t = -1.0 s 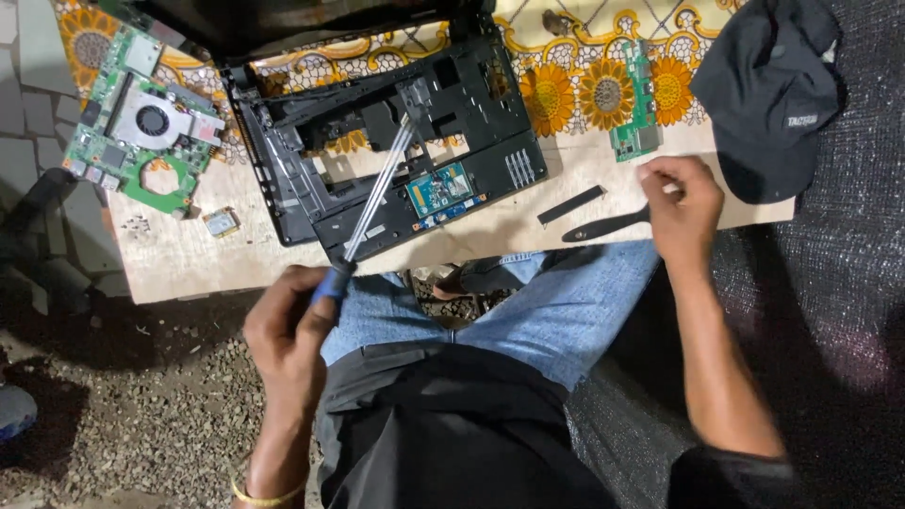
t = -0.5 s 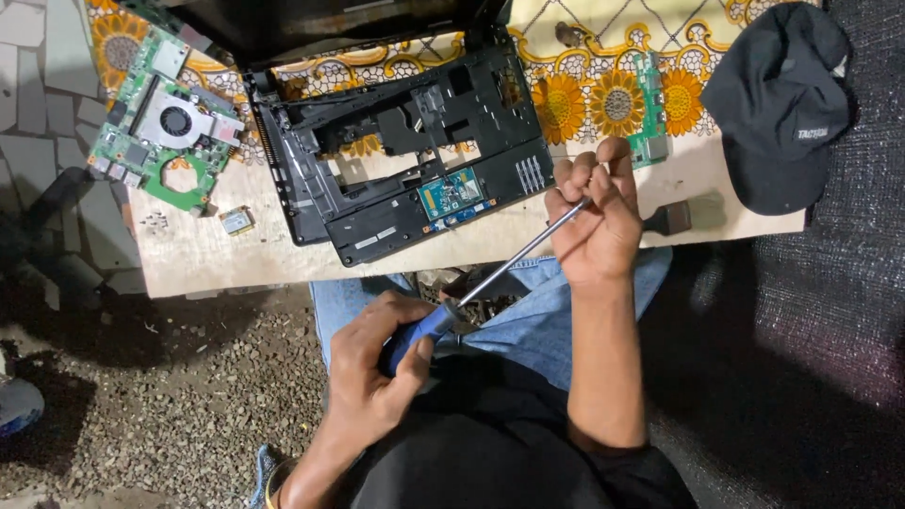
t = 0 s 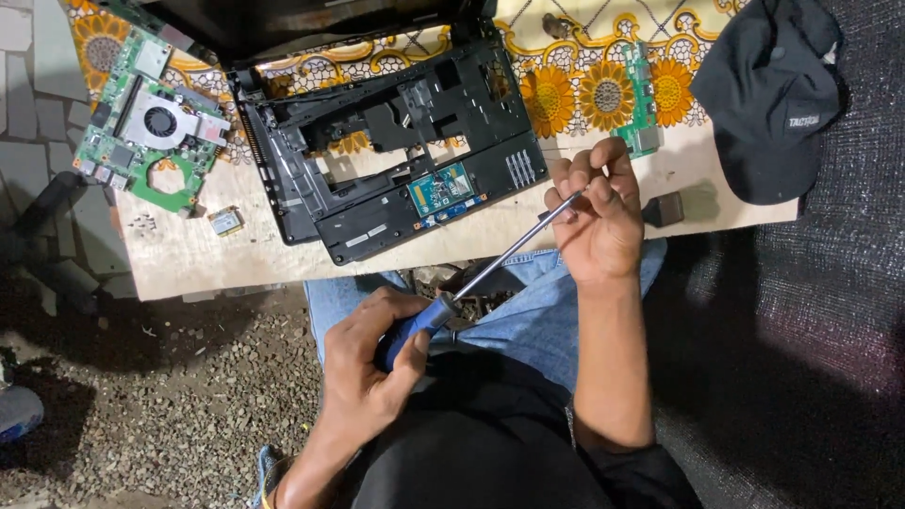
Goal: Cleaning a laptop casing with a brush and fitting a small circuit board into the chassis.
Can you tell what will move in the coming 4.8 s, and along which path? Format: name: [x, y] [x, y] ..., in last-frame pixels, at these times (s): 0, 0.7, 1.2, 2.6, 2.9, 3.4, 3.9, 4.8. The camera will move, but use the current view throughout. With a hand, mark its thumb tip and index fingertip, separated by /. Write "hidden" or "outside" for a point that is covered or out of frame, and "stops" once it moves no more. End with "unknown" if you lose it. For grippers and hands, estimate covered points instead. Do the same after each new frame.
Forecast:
blue-handled screwdriver: [465, 290] [446, 286] [454, 292] [425, 283] [428, 288] [430, 293] [432, 293] [359, 260]
left hand: [423, 333]/[431, 315] [405, 323]/[411, 303] [409, 332]/[421, 315] [390, 327]/[387, 299] [390, 333]/[393, 308] [394, 338]/[396, 310] [398, 340]/[397, 310] [332, 315]/[313, 292]
right hand: [592, 188]/[599, 164] [554, 196]/[575, 174] [574, 196]/[589, 178] [546, 206]/[519, 194] [537, 203]/[524, 201] [540, 207]/[532, 203] [549, 201]/[528, 194] [473, 226]/[466, 211]

